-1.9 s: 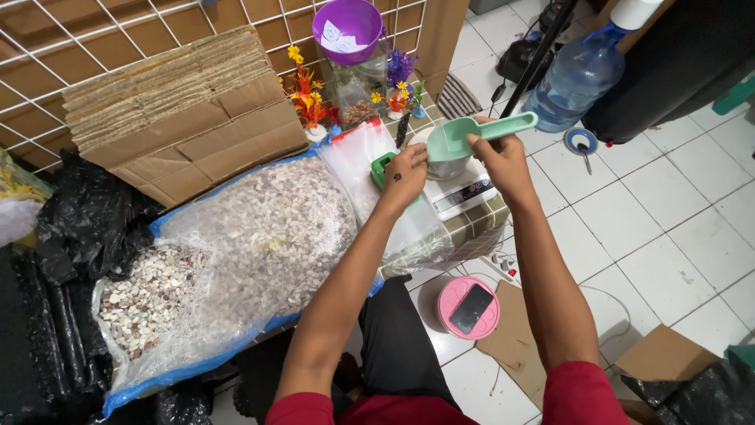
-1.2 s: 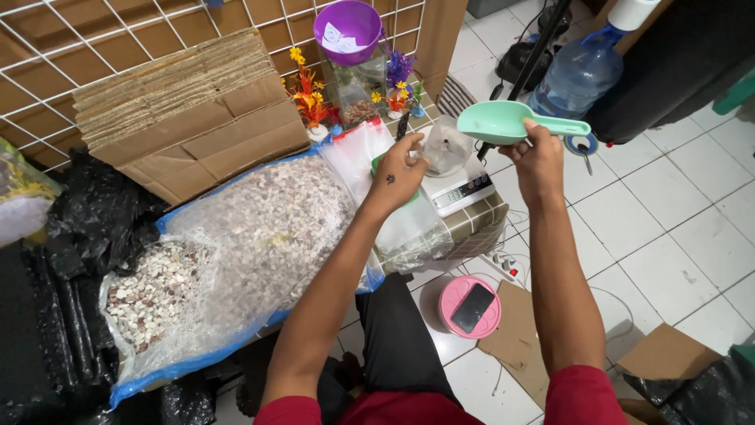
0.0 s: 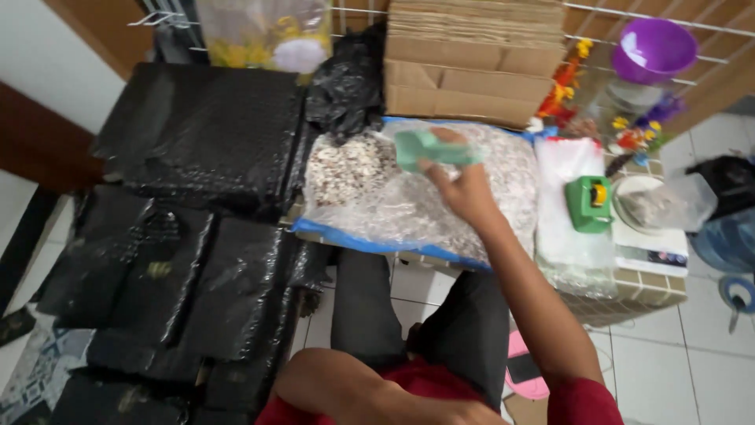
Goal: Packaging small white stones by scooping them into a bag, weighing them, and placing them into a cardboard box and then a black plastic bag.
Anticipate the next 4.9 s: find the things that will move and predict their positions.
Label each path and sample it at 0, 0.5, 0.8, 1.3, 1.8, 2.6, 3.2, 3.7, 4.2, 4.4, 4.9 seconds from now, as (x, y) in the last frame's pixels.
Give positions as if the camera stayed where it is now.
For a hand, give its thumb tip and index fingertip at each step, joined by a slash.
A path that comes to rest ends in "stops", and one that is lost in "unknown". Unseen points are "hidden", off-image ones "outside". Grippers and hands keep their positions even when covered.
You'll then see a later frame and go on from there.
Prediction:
mint green plastic scoop: (427, 151) (352, 162) stops
small cardboard box: (462, 90) (462, 90) (462, 90) (462, 90) (462, 90) (462, 90) (462, 90) (453, 86) (453, 34) (473, 19) (513, 175)
left hand: (444, 338)/(469, 298) (332, 227)/(321, 209) (348, 233)/(337, 220) (349, 233)/(342, 215) (491, 327)/(479, 296) (490, 335)/(473, 342) (450, 285)/(450, 272) (434, 281)/(433, 265) (436, 283)/(439, 277) (441, 280)/(444, 274) (462, 226)/(457, 212)
right hand: (435, 162)/(446, 130) (357, 178)/(338, 154) (351, 170)/(327, 159) (370, 171)/(355, 151) (534, 104)/(538, 85) (581, 110)/(584, 96) (479, 65)/(477, 39) (468, 63)/(471, 57) (516, 0)/outside (559, 18)/(569, 1) (555, 165)/(554, 160)

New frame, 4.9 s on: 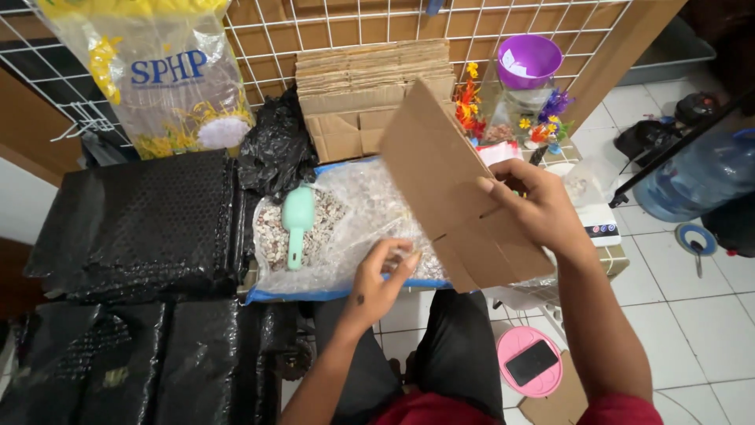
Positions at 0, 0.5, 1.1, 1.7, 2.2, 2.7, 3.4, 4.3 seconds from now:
small cardboard box: (460, 195) (459, 214) (450, 194) (447, 199) (460, 207) (456, 225) (449, 217) (448, 211)
left hand: (419, 258)/(413, 245) (461, 175)/(434, 169) (393, 198)/(385, 171) (415, 206)/(397, 172) (471, 209)/(456, 154) (458, 174)/(455, 146) (439, 134)/(437, 139) (449, 137)/(447, 142)
right hand: (485, 186)/(484, 181) (463, 205)/(461, 190) (505, 156)/(493, 131) (469, 162)/(459, 148) (480, 183)/(474, 146) (486, 244)/(479, 193) (495, 253)/(476, 205) (476, 238)/(459, 212)

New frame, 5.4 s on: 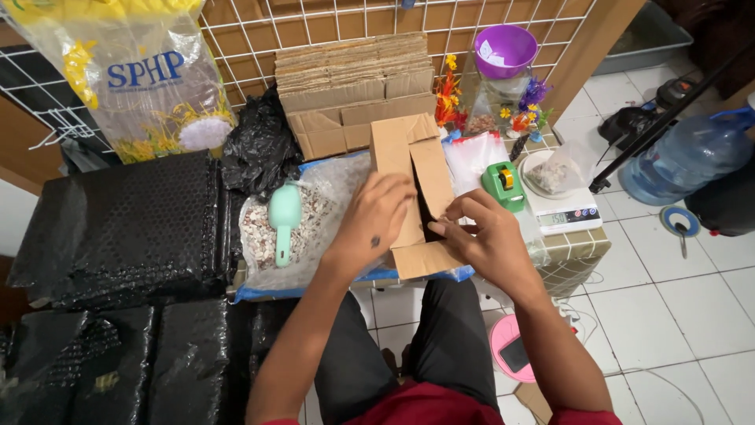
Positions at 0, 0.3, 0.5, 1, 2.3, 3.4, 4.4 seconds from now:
small cardboard box: (415, 195) (414, 195) (413, 194) (413, 188) (412, 145) (402, 205) (406, 212)
left hand: (407, 203)/(417, 194) (386, 251)/(419, 238) (415, 279)/(423, 244) (409, 224)/(407, 210) (401, 218)/(367, 177) (382, 203)/(374, 197) (385, 220)/(367, 198)
right hand: (431, 228)/(445, 222) (439, 226)/(452, 224) (443, 224)/(454, 224) (454, 212)/(457, 215) (422, 221)/(454, 175) (408, 214)/(441, 168) (429, 204)/(441, 185)

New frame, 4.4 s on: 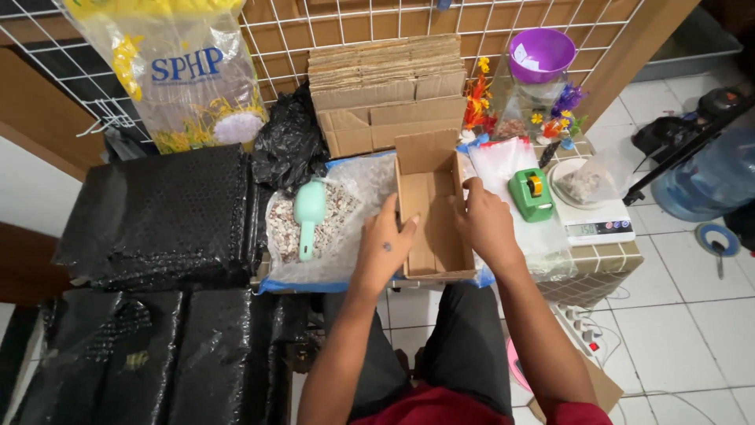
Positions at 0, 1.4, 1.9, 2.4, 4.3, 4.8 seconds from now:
small cardboard box: (432, 213) (429, 216) (417, 210) (407, 207) (388, 197) (388, 197)
left hand: (411, 219)/(394, 196) (440, 281)/(417, 268) (433, 278)/(415, 258) (425, 269)/(412, 262) unknown
right hand: (455, 206)/(467, 188) (425, 162)/(444, 157) (421, 153)/(438, 144) (411, 152)/(427, 145) unknown

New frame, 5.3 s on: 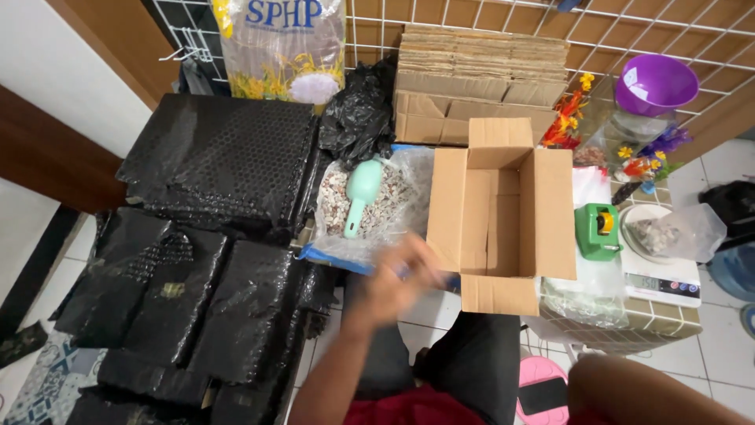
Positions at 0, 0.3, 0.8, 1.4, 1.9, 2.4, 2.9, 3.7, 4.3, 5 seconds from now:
black plastic bag: hidden (352, 119) (341, 132) (462, 235) (485, 289) (482, 279) (502, 274) (482, 273) (486, 274) (464, 284)
left hand: (436, 268)/(435, 275) (348, 142)/(344, 127) (336, 89)/(336, 75) (465, 286)/(467, 221) (435, 284)/(426, 244) (394, 285)/(386, 255) (403, 277)/(392, 265) (391, 246)/(390, 242) (396, 256)/(396, 248) (367, 263)/(364, 257)

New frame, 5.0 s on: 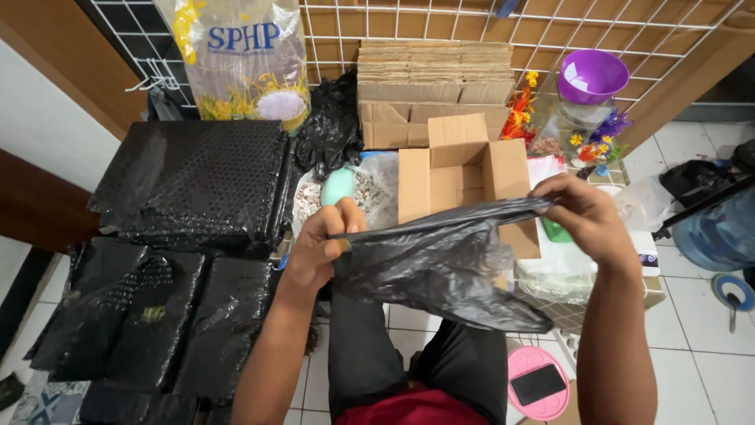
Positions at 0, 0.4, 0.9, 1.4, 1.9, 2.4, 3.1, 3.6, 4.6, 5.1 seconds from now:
black plastic bag: (434, 262) (425, 260) (434, 257) (435, 226) (441, 198) (440, 191) (442, 194) (443, 200) (459, 186) (448, 183)
left hand: (335, 247)/(334, 244) (330, 223)/(321, 226) (344, 223)/(331, 223) (356, 194)/(354, 195) (373, 170)/(374, 161) (376, 149)/(375, 138) (379, 176)/(366, 163) (385, 180)/(365, 165) (376, 195)/(379, 188) (371, 191)/(376, 181)
right hand: (546, 212)/(539, 193) (558, 220)/(566, 214) (569, 203)/(571, 196) (565, 188)/(575, 164) (394, 291)/(398, 258) (407, 260)/(399, 261) (395, 266)/(388, 252) (498, 176)/(498, 143) (541, 155)/(532, 136) (485, 251)/(496, 205)

